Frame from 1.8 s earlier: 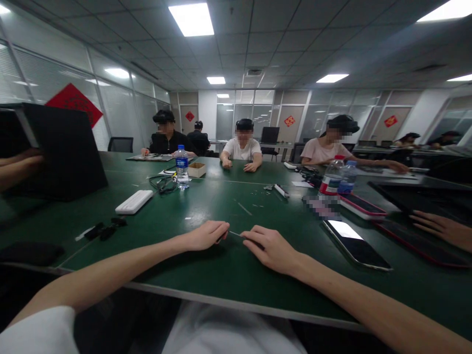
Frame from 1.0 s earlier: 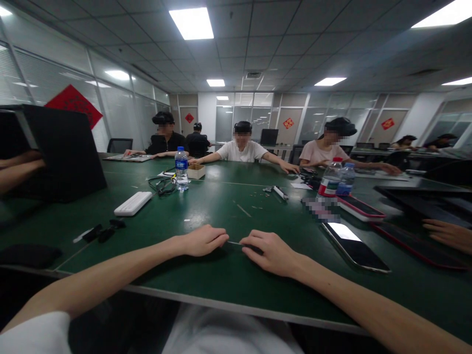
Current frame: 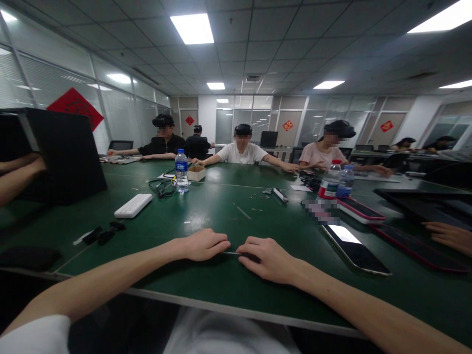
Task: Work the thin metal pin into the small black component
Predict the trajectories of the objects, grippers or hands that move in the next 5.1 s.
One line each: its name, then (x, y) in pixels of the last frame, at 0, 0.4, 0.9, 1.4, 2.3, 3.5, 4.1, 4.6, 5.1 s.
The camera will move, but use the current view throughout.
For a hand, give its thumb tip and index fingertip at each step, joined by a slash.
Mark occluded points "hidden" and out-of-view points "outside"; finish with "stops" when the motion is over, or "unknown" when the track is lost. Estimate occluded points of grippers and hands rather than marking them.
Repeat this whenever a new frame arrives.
small black component: (221, 252) (220, 250) (218, 240) (218, 242) (219, 244) stops
thin metal pin tool with black handle: (238, 254) (239, 253) (243, 241) (242, 243) stops
left hand: (231, 245)/(222, 252) (230, 239)/(223, 250) (227, 227)/(224, 245) (228, 228)/(224, 245) (229, 231)/(224, 248) stops
right hand: (242, 258)/(237, 254) (241, 257)/(236, 253) (244, 246)/(241, 243) (244, 248)/(240, 245) stops

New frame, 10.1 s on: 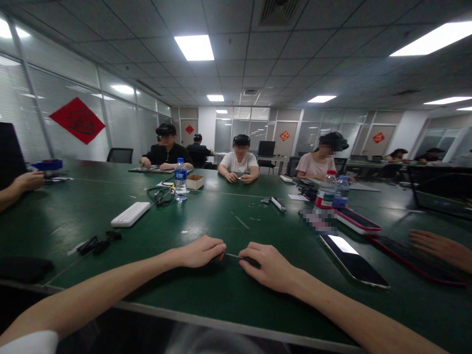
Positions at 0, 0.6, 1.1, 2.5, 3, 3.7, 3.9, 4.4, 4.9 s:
small black component: (217, 257) (217, 257) (217, 257) (219, 252) (221, 236) (220, 240) stops
thin metal pin tool with black handle: (240, 257) (240, 258) (239, 258) (237, 262) (245, 245) (244, 247) stops
left hand: (227, 245)/(221, 260) (227, 245)/(220, 260) (227, 246)/(220, 261) (226, 238)/(226, 246) (225, 241)/(224, 235) (223, 246)/(229, 239) stops
right hand: (242, 262)/(238, 259) (242, 262)/(237, 260) (241, 263)/(237, 260) (240, 267)/(236, 264) (246, 248)/(244, 249) (245, 251)/(242, 251) (245, 250)/(242, 251) (244, 250)/(240, 252) (242, 254)/(240, 250)

